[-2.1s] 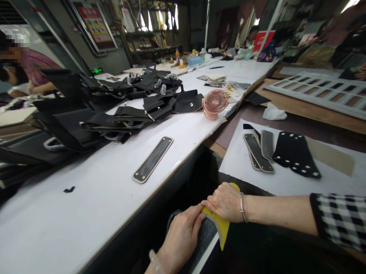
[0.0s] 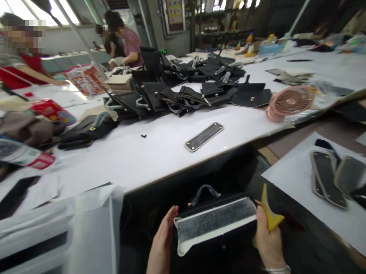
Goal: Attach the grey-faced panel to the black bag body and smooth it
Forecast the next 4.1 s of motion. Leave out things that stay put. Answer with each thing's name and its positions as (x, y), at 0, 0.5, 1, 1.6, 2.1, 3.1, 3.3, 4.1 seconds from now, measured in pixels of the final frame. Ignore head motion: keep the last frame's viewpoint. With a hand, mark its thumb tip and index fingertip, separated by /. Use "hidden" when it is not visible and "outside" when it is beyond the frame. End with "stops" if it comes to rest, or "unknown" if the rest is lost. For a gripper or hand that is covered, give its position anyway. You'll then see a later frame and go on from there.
yellow scraper: (270, 215) (270, 207) (234, 200) (173, 212) (174, 212) (184, 213) (189, 218) (171, 198)
black bag body: (216, 231) (222, 226) (209, 226) (196, 224) (194, 225) (197, 228) (200, 232) (209, 224)
left hand: (165, 216)/(174, 208) (170, 227)/(181, 214) (169, 227)/(176, 217) (167, 228)/(158, 217) (170, 230)/(171, 218) (171, 231)/(174, 215) (173, 232)/(180, 220) (174, 225)/(178, 213)
right hand: (257, 206)/(252, 200) (255, 202)/(256, 203) (227, 194)/(233, 192) (157, 227)/(167, 206) (159, 229)/(168, 209) (164, 223)/(176, 208) (167, 222)/(181, 212) (172, 206)/(177, 204)

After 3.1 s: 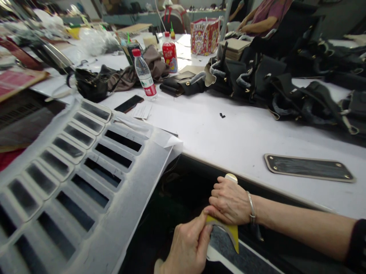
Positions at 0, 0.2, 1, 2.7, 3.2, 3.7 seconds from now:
yellow scraper: (228, 224) (231, 234) (226, 198) hidden hidden (225, 272)
black bag body: (240, 257) (244, 267) outside hidden hidden outside
left hand: (210, 226)/(214, 212) (212, 229)/(219, 223) (216, 225)/(223, 218) unknown
right hand: (204, 209)/(218, 208) (207, 212)/(221, 216) (231, 211)/(222, 206) unknown

